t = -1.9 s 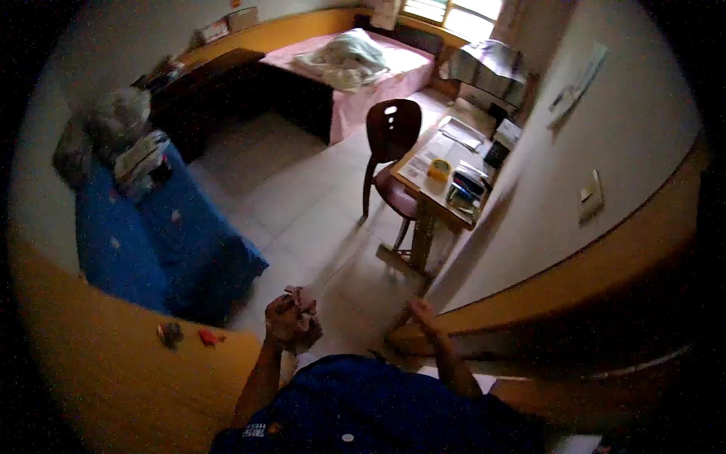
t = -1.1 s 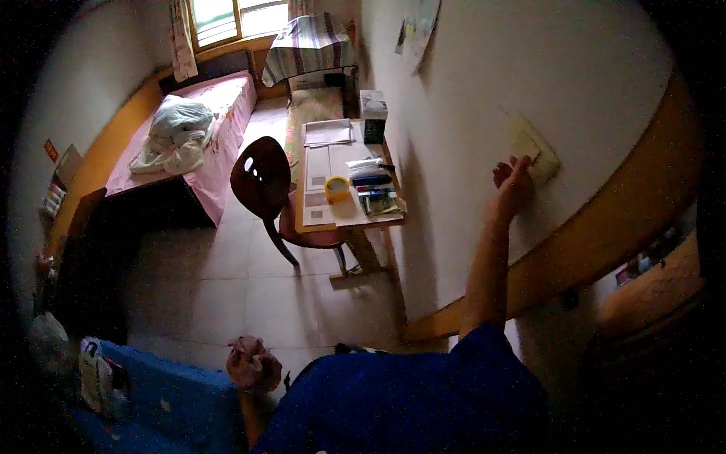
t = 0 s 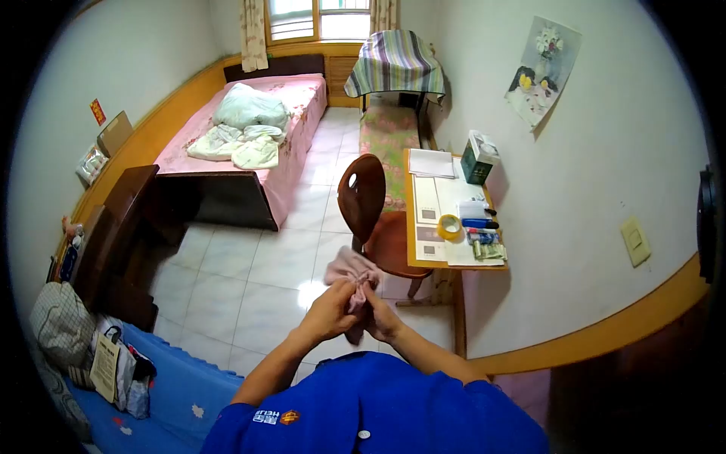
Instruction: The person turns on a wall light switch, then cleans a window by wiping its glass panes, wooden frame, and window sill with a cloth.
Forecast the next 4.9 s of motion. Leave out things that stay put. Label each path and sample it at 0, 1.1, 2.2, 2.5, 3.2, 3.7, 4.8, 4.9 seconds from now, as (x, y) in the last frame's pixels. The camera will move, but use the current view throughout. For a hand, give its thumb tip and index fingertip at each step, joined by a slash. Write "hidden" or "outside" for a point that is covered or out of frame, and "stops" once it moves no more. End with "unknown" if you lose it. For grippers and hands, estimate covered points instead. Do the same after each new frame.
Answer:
pink cleaning cloth: (354, 278) (347, 257) (276, 178) (274, 139) (312, 94) (319, 77) (320, 49) (321, 48)
left hand: (358, 308)/(354, 291) (337, 255)/(345, 253) (270, 193)/(273, 187) (273, 142)/(270, 135) (305, 98)/(311, 90) (307, 77)/(309, 74) (325, 48)/(326, 47) (322, 46)/(325, 46)
right hand: (366, 286)/(344, 291) (348, 244)/(326, 251) (285, 165)/(277, 169) (283, 132)/(277, 139) (311, 98)/(309, 101) (324, 73)/(319, 76) (320, 51)/(322, 48) (320, 50)/(322, 46)

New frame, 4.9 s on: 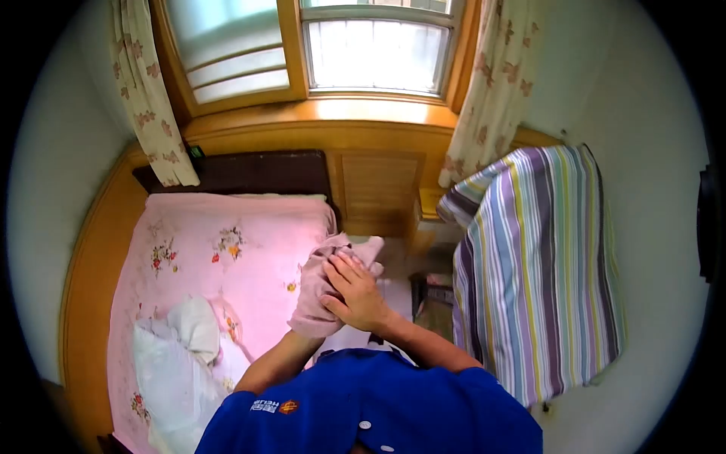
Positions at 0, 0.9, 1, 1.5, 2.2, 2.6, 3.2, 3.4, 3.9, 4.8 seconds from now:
pink cleaning cloth: (327, 279) (374, 124) (365, 125) (373, 71) outside outside outside outside (296, 2) (395, 52)
left hand: (334, 273)/(344, 249) (374, 121)/(377, 105) (369, 121)/(372, 108) (361, 66)/(366, 57) outside outside outside outside outside (385, 46)/(386, 52)
right hand: (325, 299)/(328, 261) (378, 110)/(373, 110) (368, 104)/(362, 105) (379, 73)/(366, 69) outside outside outside outside (290, 5)/(288, 2) (403, 53)/(396, 51)

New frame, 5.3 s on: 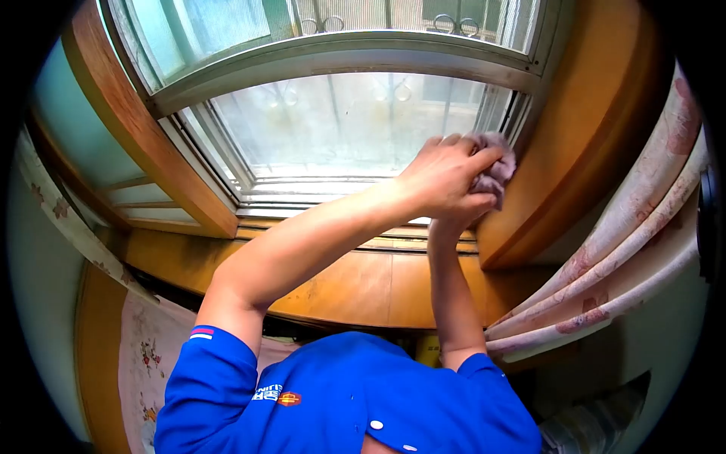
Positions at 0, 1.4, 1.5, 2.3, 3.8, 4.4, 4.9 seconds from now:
pink cleaning cloth: (491, 165) (216, 126) (252, 118) (264, 120) (352, 117) (252, 148) (476, 156)
left hand: (487, 199)/(498, 152) (242, 163)/(219, 141) (283, 166)/(251, 135) (263, 184)/(238, 151) (357, 164)/(363, 143) (274, 169)/(270, 146) (465, 196)/(481, 183)
right hand: (467, 179)/(481, 158) (208, 143)/(197, 128) (238, 144)/(229, 128) (245, 138)/(240, 130) unknown

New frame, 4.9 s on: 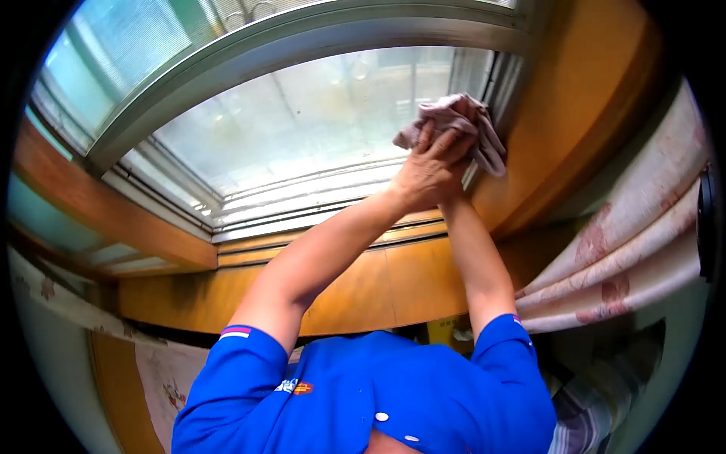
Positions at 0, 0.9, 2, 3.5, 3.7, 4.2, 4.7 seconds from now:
pink cleaning cloth: (457, 131) (205, 206) (391, 159) (462, 120) (449, 133) (460, 133) (451, 113)
left hand: (452, 178)/(467, 160) (224, 221)/(197, 202) (396, 203)/(408, 182) (479, 186)/(485, 152) (463, 190)/(474, 156) (452, 164)/(470, 136) (450, 152)/(471, 120)
right hand: (433, 131)/(447, 108) (213, 219)/(200, 205) (355, 164)/(362, 133) (449, 128)/(437, 100) (458, 150)/(454, 113) (430, 124)/(450, 103) (421, 167)/(447, 138)

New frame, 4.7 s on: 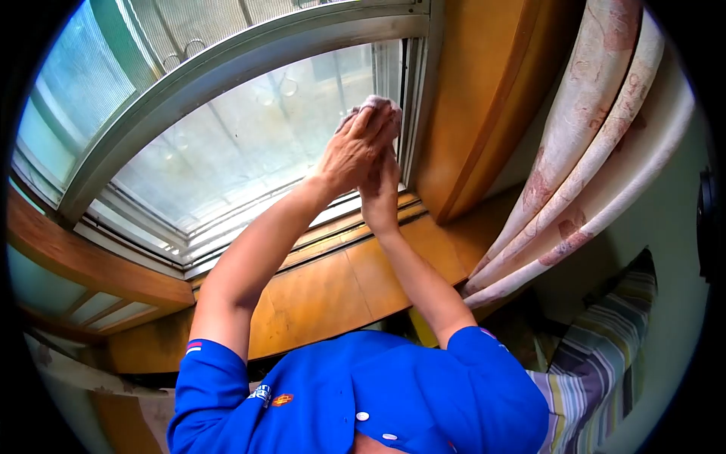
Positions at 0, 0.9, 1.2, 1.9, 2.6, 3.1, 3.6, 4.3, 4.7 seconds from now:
pink cleaning cloth: (377, 116) (391, 128) (386, 150) (321, 197) (185, 260) (195, 255) (140, 224) (126, 221) (117, 210)
left hand: (382, 151)/(395, 118) (383, 148)/(403, 122) (385, 180)/(399, 159) (318, 213)/(324, 199) (187, 267)/(175, 256) (184, 257)/(182, 256) (139, 220)/(128, 221) (127, 211)/(112, 209) (116, 209)/(100, 210)
right hand: (359, 170)/(378, 139) (364, 161)/(383, 131) (376, 186)/(384, 165) (334, 188)/(320, 184) (194, 244)/(187, 249) (213, 265)/(209, 259) (279, 247)/(275, 241) (321, 266)/(320, 263) (323, 264)/(322, 260)

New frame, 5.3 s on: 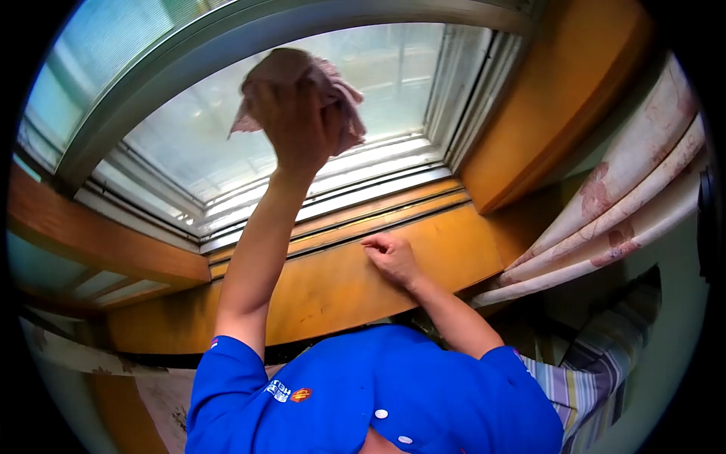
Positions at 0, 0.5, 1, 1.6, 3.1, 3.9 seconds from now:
pink cleaning cloth: (304, 96) (457, 91) (359, 162) (202, 202) (338, 185) (435, 150)
left hand: (334, 104)/(315, 82) (463, 110)/(475, 89) (367, 176)/(374, 159) (219, 185)/(189, 183) (358, 178)/(304, 182) (439, 158)/(446, 157)
right hand: (367, 247)/(363, 241) (370, 249)/(364, 245) (368, 250)/(364, 246) (367, 249)/(364, 247) (367, 249)/(364, 245) (434, 151)/(431, 148)

